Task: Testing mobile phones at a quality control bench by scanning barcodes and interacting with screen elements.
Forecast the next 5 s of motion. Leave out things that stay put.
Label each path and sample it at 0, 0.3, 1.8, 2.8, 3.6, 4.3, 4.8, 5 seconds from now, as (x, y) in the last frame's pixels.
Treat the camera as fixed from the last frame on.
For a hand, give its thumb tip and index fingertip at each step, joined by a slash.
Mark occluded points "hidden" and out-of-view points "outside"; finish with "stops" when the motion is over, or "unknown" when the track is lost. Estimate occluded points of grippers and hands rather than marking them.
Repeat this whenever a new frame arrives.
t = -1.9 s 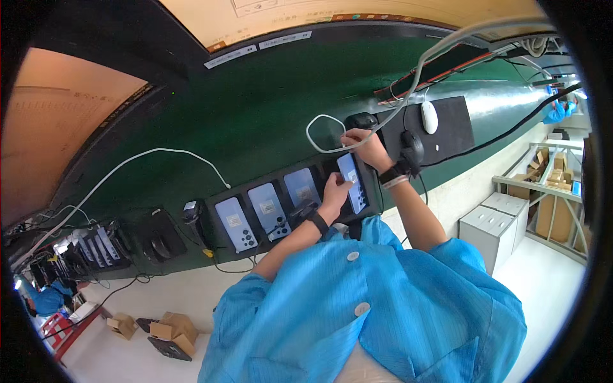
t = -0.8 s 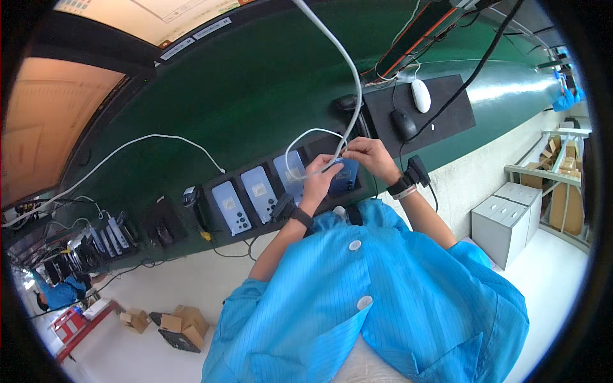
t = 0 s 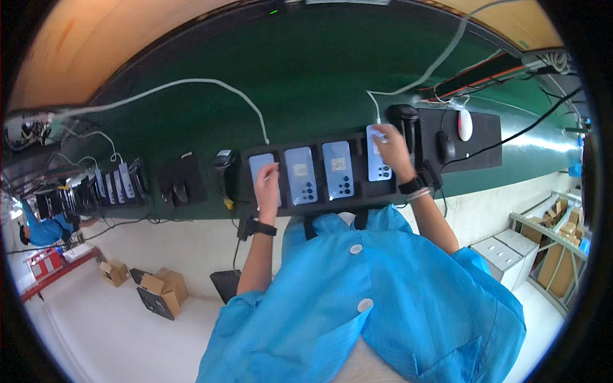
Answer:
light blue smartphone: (263, 175) (263, 175) (263, 175) (266, 187) (270, 191) (266, 173) stops
white USB cable: (172, 84) (196, 76) (181, 113) (237, 108) (247, 110) stops
black barcode scanner: (226, 170) (226, 170) (253, 192) (230, 169) stops
left hand: (275, 172)/(276, 166) (236, 199)/(236, 192) (257, 198)/(258, 204) (259, 172)/(249, 161) (267, 188)/(265, 181) (263, 237)/(262, 233) (306, 295)/(306, 289) (313, 314)/(316, 304)
right hand: (375, 137)/(374, 128) (263, 138)/(266, 123) (273, 171)/(275, 158) (279, 182)/(283, 172) (262, 180)/(260, 175) (312, 187)/(311, 183) (365, 284)/(364, 282) (369, 307)/(367, 300)

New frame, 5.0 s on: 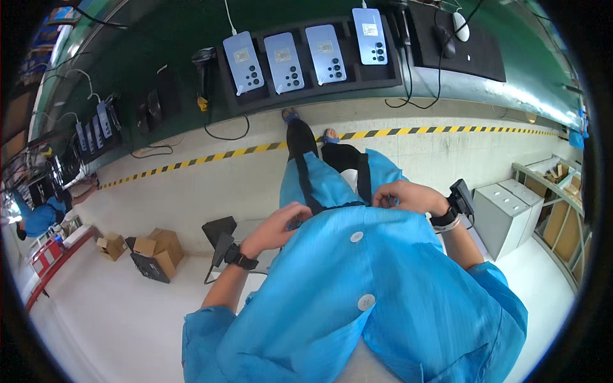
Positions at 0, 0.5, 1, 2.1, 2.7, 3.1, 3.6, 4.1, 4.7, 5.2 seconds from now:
white USB cable: hidden hidden hidden (90, 78) (90, 78) (97, 67) (85, 85) (89, 81) (96, 74) (70, 105)
black barcode scanner: hidden hidden hidden (118, 102) (118, 102) (118, 102) (118, 102) (118, 102) (119, 106) (95, 134)
left hand: (307, 232)/(310, 217) (309, 263)/(307, 252) (271, 276)/(269, 271) (178, 220)/(184, 219) (130, 205)/(134, 204) (102, 175)/(106, 172) (101, 125)/(94, 113) (104, 127)/(98, 110) stops
right hand: (381, 215)/(378, 209) (362, 235)/(361, 228) (297, 220)/(302, 215) (158, 180)/(166, 179) (113, 127)/(120, 122) (112, 92)/(121, 82) (106, 103)/(110, 101) (108, 101)/(113, 100) (117, 112)/(121, 108) (95, 142)/(98, 136)

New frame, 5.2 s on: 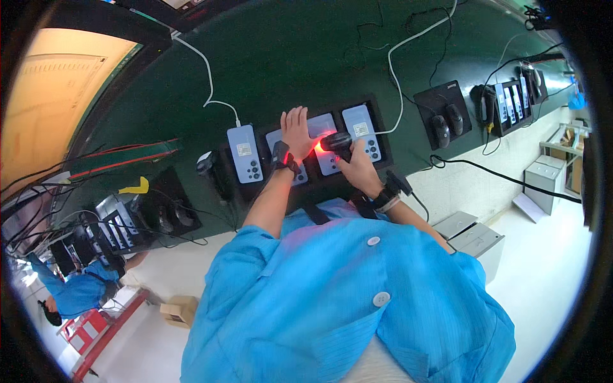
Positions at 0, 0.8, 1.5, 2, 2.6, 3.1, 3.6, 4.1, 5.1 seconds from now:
light blue smartphone: (326, 144) (326, 144) (327, 144) (335, 154) (336, 160) (333, 154) (326, 133) stops
light blue smartphone: (244, 153) (244, 153) (244, 153) (244, 153) (244, 153) (244, 153) (244, 153) (249, 172) (251, 170)
white USB cable: (392, 69) (418, 46) (409, 62) (401, 60) (396, 66) (389, 65) (374, 47) stops
white USB cable: (211, 81) (211, 81) (211, 81) (211, 81) (211, 81) (211, 81) (211, 81) (224, 104) (264, 93)
black barcode scanner: (339, 146) (394, 102) stops
black barcode scanner: (211, 171) (211, 171) (211, 171) (211, 171) (211, 171) (211, 171) (211, 171) (211, 171) (270, 178)
left hand: (326, 135)/(305, 108) (328, 153)/(316, 132) (324, 135)/(306, 131) (335, 147)/(333, 141) (338, 156)/(337, 147) (333, 153)/(329, 146) (240, 185)/(237, 185) (220, 189)/(211, 187) (282, 191)/(276, 191)
right hand: (339, 159)/(353, 148) (388, 113)/(402, 107) (380, 130)/(377, 131) (346, 131)/(342, 129) (338, 143)/(336, 138) (336, 146)/(332, 135) (284, 124)/(286, 107) (239, 138)/(245, 137) (293, 147)/(295, 130)

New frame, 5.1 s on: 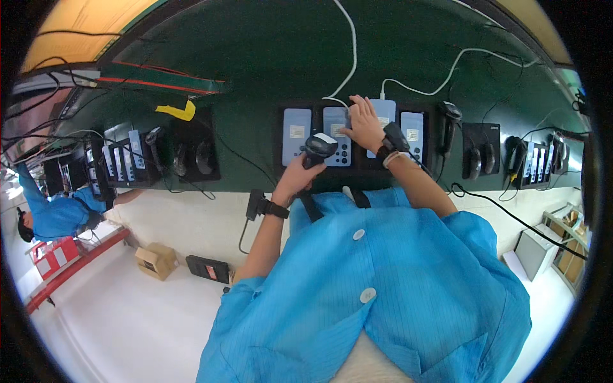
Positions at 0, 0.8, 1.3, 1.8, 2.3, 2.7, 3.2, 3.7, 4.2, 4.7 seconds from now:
light blue smartphone: (336, 136) (336, 136) (336, 136) (336, 136) (339, 137) (344, 151) (342, 155) (341, 149) (338, 126) (338, 126)
white USB cable: (353, 65) (345, 54) (348, 45) (374, 61) (395, 56) (389, 58) (363, 74) (362, 65) (330, 52) (330, 52)
black barcode scanner: (318, 150) (329, 145) (261, 117) (254, 121) stops
left hand: (325, 166)/(316, 165) (336, 159)/(329, 165) (274, 123)/(261, 123) (326, 130)/(315, 117) (334, 124)/(315, 112) (344, 149)/(341, 139) (343, 155)/(340, 145) (315, 168)/(309, 159) (313, 210)/(309, 207) (341, 203)/(339, 198)
right hand: (344, 129)/(352, 113) (343, 125)/(351, 108) (343, 120)/(352, 104) (373, 118)/(371, 116) (404, 137)/(402, 132) (364, 134)/(359, 129) (348, 147)/(346, 143) (345, 137)/(342, 126) (365, 142)/(362, 138) (411, 250)/(410, 249)

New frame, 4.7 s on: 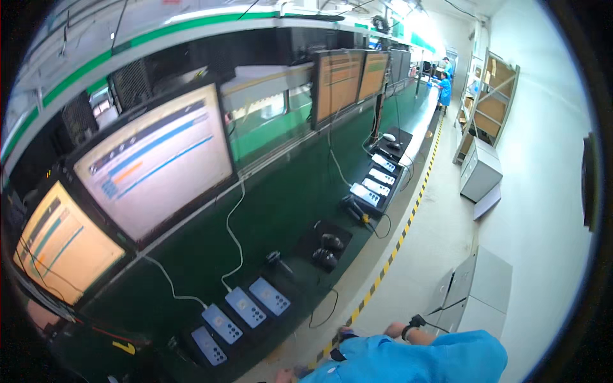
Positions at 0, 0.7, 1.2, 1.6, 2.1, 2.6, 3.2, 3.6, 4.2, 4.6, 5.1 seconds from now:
white USB cable: hidden (366, 125) (366, 125) (368, 129) (376, 130) (379, 130) (389, 125) (385, 124) (376, 111) (375, 115) (378, 116)
black barcode scanner: hidden (379, 155) (379, 155) (379, 155) (379, 155) (375, 154) (385, 167) (385, 174) (384, 174) (382, 158) (380, 153)
left hand: (294, 367)/(292, 367) (379, 262)/(377, 266) (389, 192)/(388, 193) (379, 196)/(379, 199) (381, 182)/(375, 181) (378, 181)/(363, 175) (378, 180)/(363, 175) (375, 183)/(363, 174) (375, 186)/(362, 178) (383, 183)/(371, 182) (382, 187)/(377, 191)
right hand: (383, 337)/(384, 337) (415, 270)/(413, 276) (408, 194)/(407, 198) (371, 160)/(371, 157) (377, 160)/(381, 161) (380, 153)/(382, 152) (392, 170)/(391, 165) (393, 176)/(392, 172) (392, 177)/(390, 175) (387, 162)/(388, 158) (383, 156)/(385, 157)

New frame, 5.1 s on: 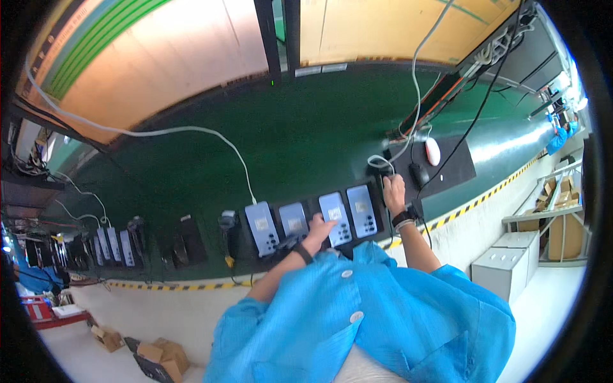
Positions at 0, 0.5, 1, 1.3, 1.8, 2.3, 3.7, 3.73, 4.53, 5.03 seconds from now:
white USB cable: (418, 115) (387, 149) (384, 165) (370, 156) (370, 105) stops
white USB cable: (158, 132) (158, 132) (158, 132) (158, 132) (158, 132) (192, 120) (173, 156) (170, 155) (167, 155) (193, 149)
black barcode scanner: (228, 230) (228, 230) (228, 230) (228, 230) (228, 230) (228, 230) (280, 242) (282, 241) (238, 224) (222, 221)
left hand: (335, 222)/(328, 218) (338, 224)/(336, 214) (341, 223)/(339, 214) (338, 221)/(336, 212) (263, 236)/(267, 234) (247, 253)/(250, 251) (288, 250)/(284, 254) (289, 250)/(285, 255) (248, 227)/(237, 229) (252, 228)/(246, 222)
right hand: (385, 180)/(389, 181) (345, 204)/(342, 199) (341, 210)/(337, 205) (340, 212)/(336, 205) (274, 204)/(276, 194) (258, 204)/(266, 205) (298, 222)/(299, 194) (298, 222)/(299, 195) (297, 221)/(302, 202) (294, 240)/(301, 228)

